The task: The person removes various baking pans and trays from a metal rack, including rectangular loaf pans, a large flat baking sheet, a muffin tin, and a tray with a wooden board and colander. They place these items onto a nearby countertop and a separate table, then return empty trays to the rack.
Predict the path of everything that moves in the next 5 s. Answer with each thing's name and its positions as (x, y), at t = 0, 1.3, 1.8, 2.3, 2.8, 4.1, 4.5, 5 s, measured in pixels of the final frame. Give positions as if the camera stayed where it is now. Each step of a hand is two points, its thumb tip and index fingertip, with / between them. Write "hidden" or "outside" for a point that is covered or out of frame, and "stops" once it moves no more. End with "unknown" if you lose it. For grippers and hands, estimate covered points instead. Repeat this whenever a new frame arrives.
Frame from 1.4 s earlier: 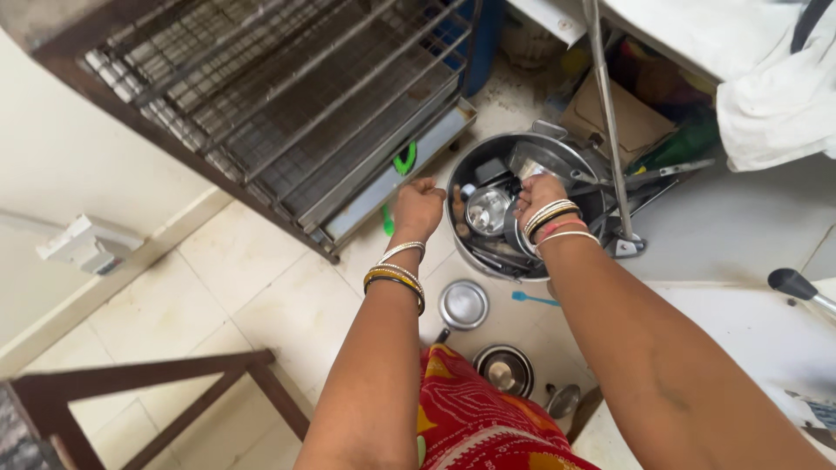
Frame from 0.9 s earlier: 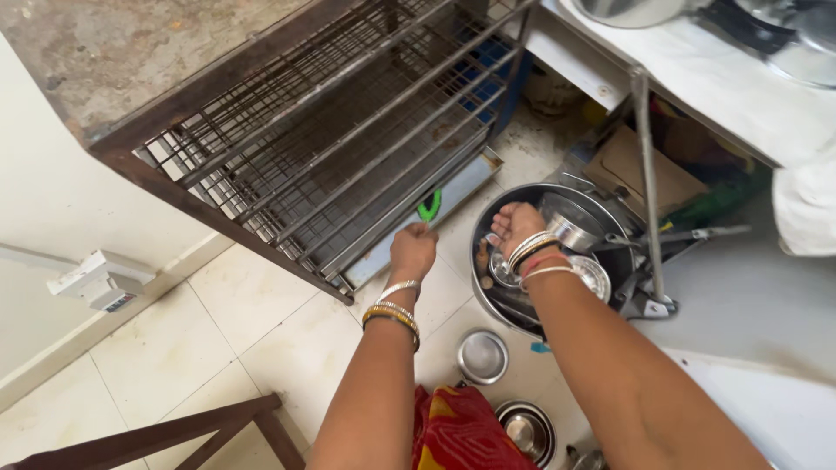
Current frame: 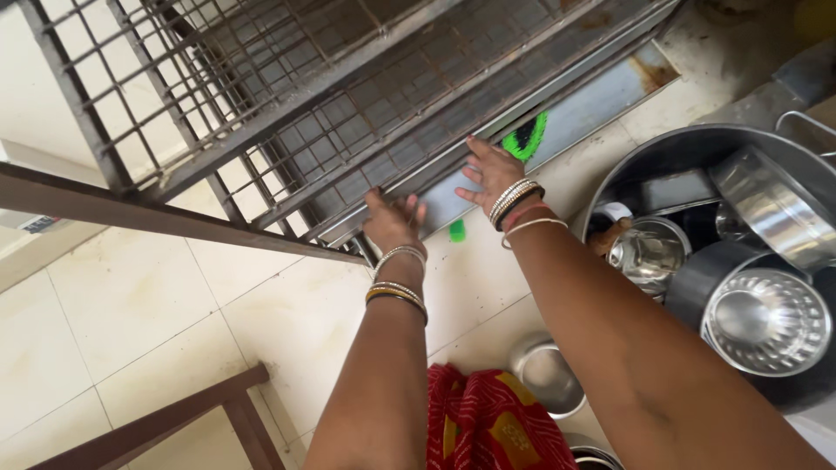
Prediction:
large metal baking tray with a rust spot: (415, 81) (415, 81) (395, 93) (402, 91) (441, 93) (426, 79) (436, 82) (464, 117)
left hand: (372, 189)/(385, 196) (333, 231)/(364, 216) (352, 203)/(365, 206) (361, 191)/(368, 190) (376, 202)/(381, 209) (399, 193)/(405, 199) (366, 210)/(369, 216) (419, 274)/(430, 273)
right hand: (470, 141)/(476, 144) (483, 146)/(479, 149) (439, 139)/(463, 134) (443, 138)/(447, 144) (467, 164)/(474, 171) (483, 151)/(480, 155) (486, 152)/(483, 155) (532, 197)/(531, 194)

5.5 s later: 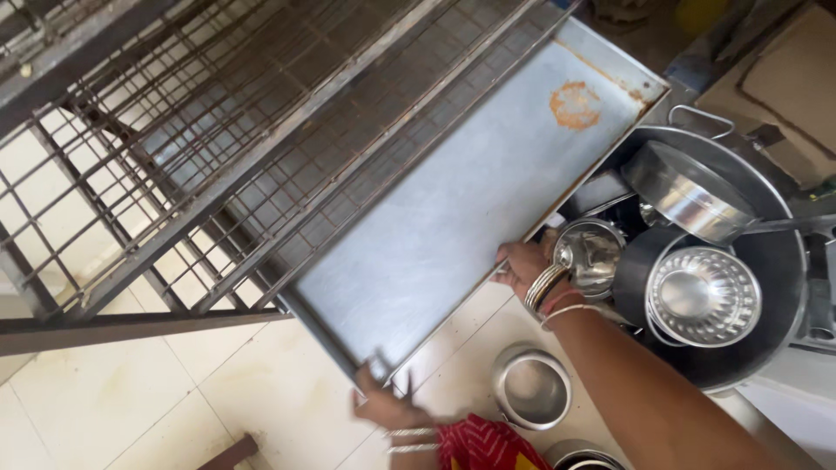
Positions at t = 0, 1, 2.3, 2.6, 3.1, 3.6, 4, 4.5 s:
large metal baking tray with a rust spot: (421, 183) (459, 227) (521, 282) (549, 298) outside outside outside outside
left hand: (367, 362)/(367, 367) (399, 401)/(406, 413) (430, 430)/(436, 442) outside outside outside outside outside
right hand: (497, 253)/(499, 240) (561, 306)/(559, 300) (630, 365)/(633, 362) (660, 387)/(656, 376) outside outside outside outside

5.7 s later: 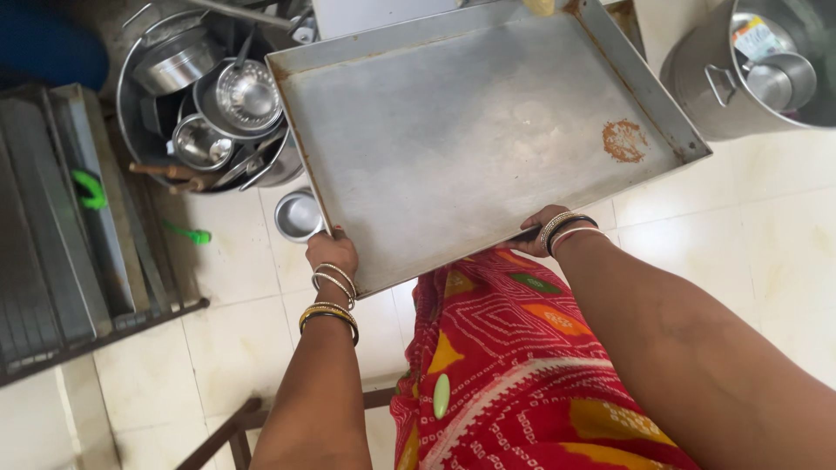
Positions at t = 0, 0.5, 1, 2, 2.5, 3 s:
large metal baking tray with a rust spot: (473, 146) (477, 133) (489, 157) (500, 160) (495, 155) (492, 144)
left hand: (338, 228)/(337, 239) (349, 204)/(348, 216) (365, 208)/(363, 216) (379, 219)/(372, 221) (377, 221)/(374, 216) (395, 179)/(374, 167)
right hand: (527, 222)/(514, 222) (520, 220)/(509, 222) (516, 236)/(508, 237) (523, 236)/(518, 236) (526, 233)/(521, 228) (509, 182)/(519, 195)

